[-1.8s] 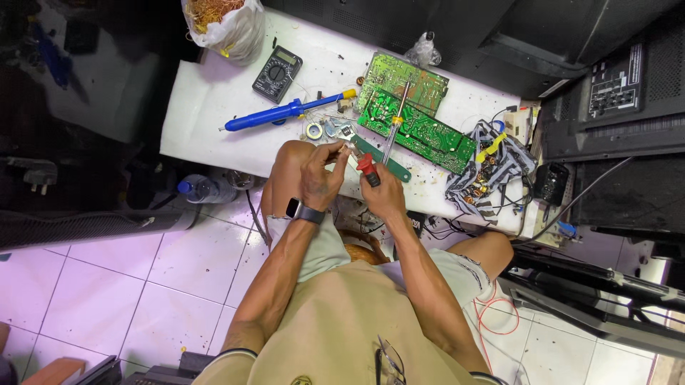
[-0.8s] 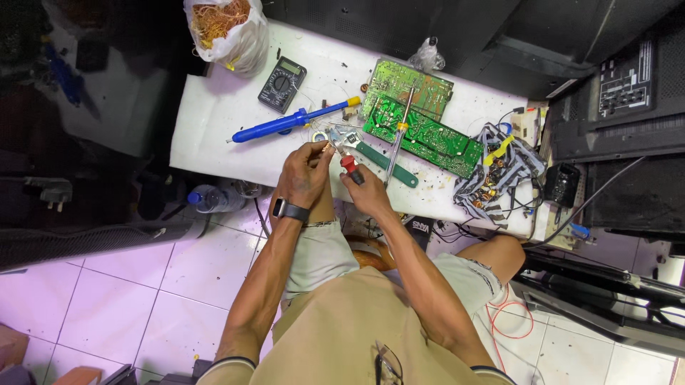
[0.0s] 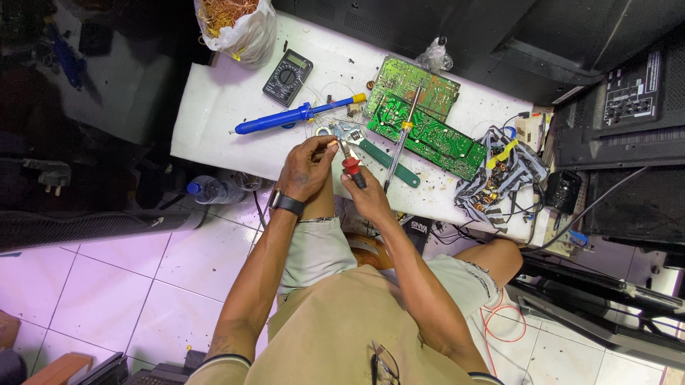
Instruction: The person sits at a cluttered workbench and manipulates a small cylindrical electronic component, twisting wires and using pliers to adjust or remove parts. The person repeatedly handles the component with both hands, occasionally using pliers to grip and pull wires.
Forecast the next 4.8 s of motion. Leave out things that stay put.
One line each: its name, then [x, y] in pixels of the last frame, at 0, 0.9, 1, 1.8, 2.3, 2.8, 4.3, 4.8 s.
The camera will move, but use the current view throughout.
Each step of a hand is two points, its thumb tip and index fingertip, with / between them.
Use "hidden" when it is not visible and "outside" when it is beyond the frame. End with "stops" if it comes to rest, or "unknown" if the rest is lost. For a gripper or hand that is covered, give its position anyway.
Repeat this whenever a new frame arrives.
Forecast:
red and black handled pliers: [351, 167] [350, 169] [359, 159] [359, 155] [352, 211] [353, 204] [351, 172] [351, 170]
right hand: [343, 176]/[345, 176] [339, 177]/[345, 188] [350, 170]/[350, 169] [350, 167]/[352, 174] [349, 222]/[353, 216] [348, 213]/[351, 204] [345, 183]/[349, 194] [344, 179]/[343, 180]

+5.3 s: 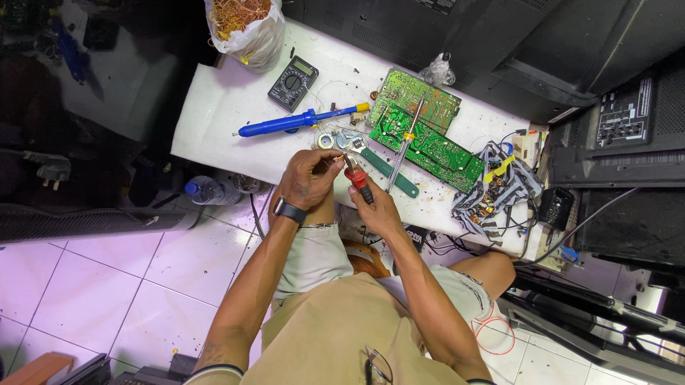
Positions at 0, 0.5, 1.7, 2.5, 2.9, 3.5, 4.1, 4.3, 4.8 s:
red and black handled pliers: [358, 179] [359, 180] [359, 179] [360, 168] [365, 162] [384, 145] [346, 155] [344, 151] [346, 160]
right hand: [353, 190]/[352, 180] [354, 190]/[353, 183] [345, 184]/[352, 192] [352, 178]/[364, 180] [363, 175]/[374, 172] [369, 154]/[374, 165] [344, 170]/[350, 159] [337, 169]/[348, 144] [450, 101]/[447, 97]

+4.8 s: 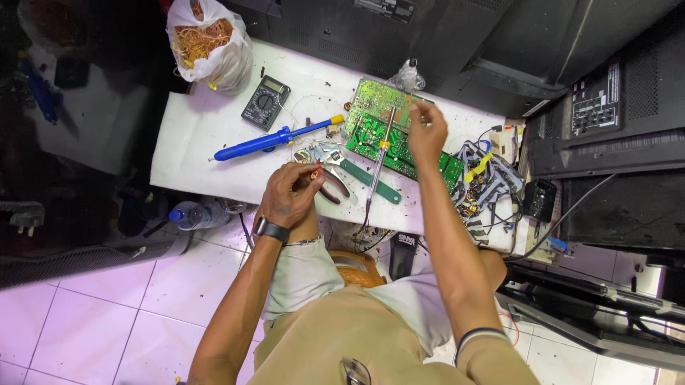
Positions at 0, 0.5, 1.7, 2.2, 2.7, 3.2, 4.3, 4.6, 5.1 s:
small copper wire coil component: [316, 175] [314, 171] [309, 170] [309, 170] [310, 173] [325, 190] [384, 236] [382, 236] [388, 243]
left hand: [323, 178]/[318, 166] [324, 175]/[312, 169] [318, 175]/[309, 168] [318, 174]/[309, 167] [320, 177]/[310, 171] [334, 195]/[321, 180] [380, 241]/[380, 229] [374, 239]/[375, 231] [384, 247]/[386, 230]
right hand: [417, 108]/[415, 105] [409, 103]/[413, 98] [404, 100]/[411, 98] [433, 80]/[438, 81] [334, 68]/[343, 59] [337, 194]/[333, 185] [400, 238]/[398, 229] [397, 242]/[395, 232] [399, 242]/[401, 230]

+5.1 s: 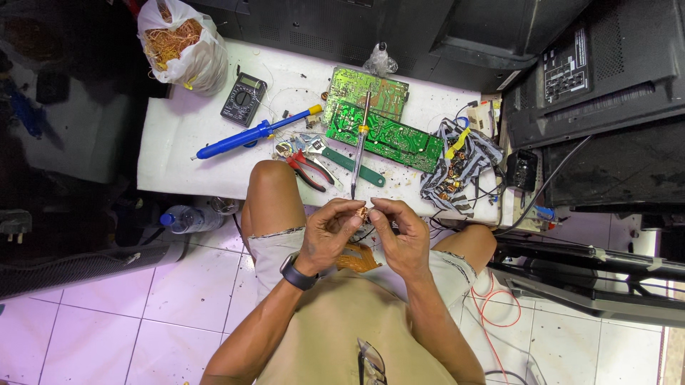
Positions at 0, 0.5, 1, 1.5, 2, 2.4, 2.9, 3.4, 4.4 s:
small copper wire coil component: [363, 214] [360, 212] [357, 214] [349, 202] [350, 206] [352, 206] [353, 201] [353, 204] [359, 214]
left hand: [359, 218]/[361, 202] [361, 221]/[357, 205] [357, 220]/[358, 203] [350, 211]/[349, 196] [350, 210]/[347, 197] [344, 207]/[351, 198] [350, 206]/[349, 194] [348, 210]/[347, 200] [363, 222]/[357, 206]
right hand: [374, 212]/[375, 200] [365, 216]/[366, 218] [367, 219]/[363, 221] [369, 217]/[371, 216] [362, 217]/[365, 201] [363, 214]/[364, 207] [362, 217]/[363, 210] [361, 220]/[362, 214] [367, 221]/[364, 211]

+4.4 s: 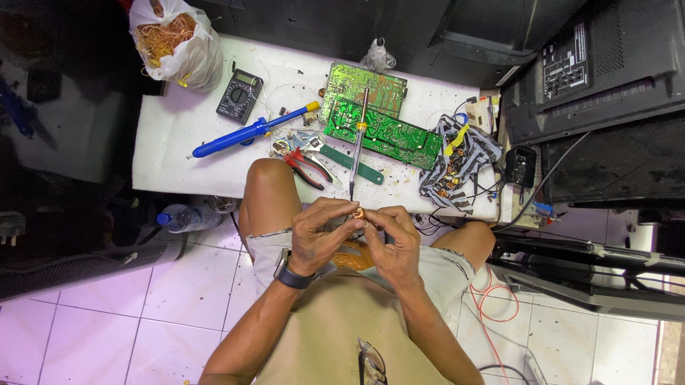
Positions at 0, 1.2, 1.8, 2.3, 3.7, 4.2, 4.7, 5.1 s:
small copper wire coil component: [359, 214] [382, 219] [378, 216] [380, 222] [381, 222] [383, 218] [380, 212] [382, 219]
left hand: [362, 222]/[357, 206] [387, 226]/[383, 211] [374, 222]/[377, 207] [380, 233]/[377, 212] [390, 231]/[384, 212] [389, 226]/[383, 209] [375, 215]/[382, 209] [371, 216]/[386, 212]
right hand: [366, 221]/[363, 211] [379, 226]/[378, 221] [392, 221]/[391, 219] [395, 222]/[396, 224] [394, 218]/[390, 218] [387, 222]/[382, 220] [400, 219]/[396, 219] [403, 219]/[401, 216]

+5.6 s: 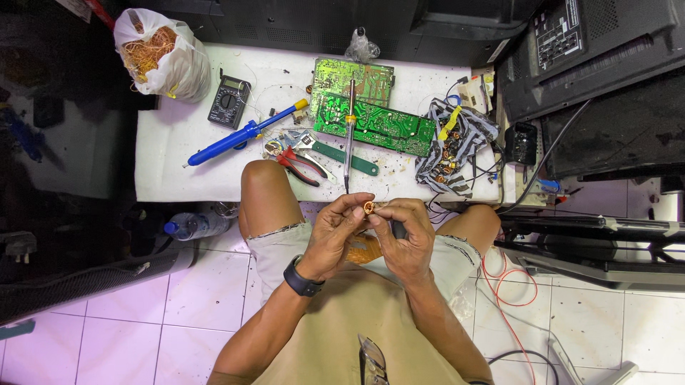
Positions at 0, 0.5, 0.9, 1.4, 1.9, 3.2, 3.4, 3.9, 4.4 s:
left hand: [360, 208]/[370, 196] [358, 207]/[373, 201] [361, 212]/[370, 201] [370, 217]/[372, 203] [377, 221]/[373, 195] [379, 216]/[365, 202] [378, 216]/[364, 202] [374, 213]/[362, 201] [370, 216]/[373, 196]
right hand: [372, 214]/[378, 209] [375, 215]/[378, 213] [382, 214]/[381, 214] [385, 213]/[384, 213] [385, 209]/[384, 211] [380, 217]/[375, 217] stops

